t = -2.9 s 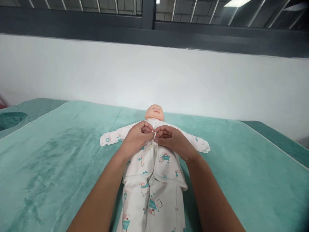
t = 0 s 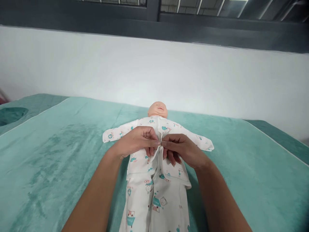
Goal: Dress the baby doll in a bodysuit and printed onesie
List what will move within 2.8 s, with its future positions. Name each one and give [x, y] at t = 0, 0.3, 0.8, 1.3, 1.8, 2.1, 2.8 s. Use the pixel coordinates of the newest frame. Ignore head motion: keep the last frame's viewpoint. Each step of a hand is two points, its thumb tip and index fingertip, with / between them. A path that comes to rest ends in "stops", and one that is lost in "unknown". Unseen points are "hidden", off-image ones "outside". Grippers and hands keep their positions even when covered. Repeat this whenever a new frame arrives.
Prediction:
left hand: [162, 142]/[157, 144] [162, 142]/[157, 144] [161, 146]/[157, 145] [154, 148]/[159, 143] [154, 145]/[155, 140] [158, 141]/[156, 141] [144, 183]/[151, 172]
right hand: [162, 141]/[165, 154] [163, 145]/[162, 154] [159, 148]/[164, 149] [160, 149]/[163, 148] [160, 143]/[163, 148] [160, 140]/[163, 146] [174, 185]/[174, 182]

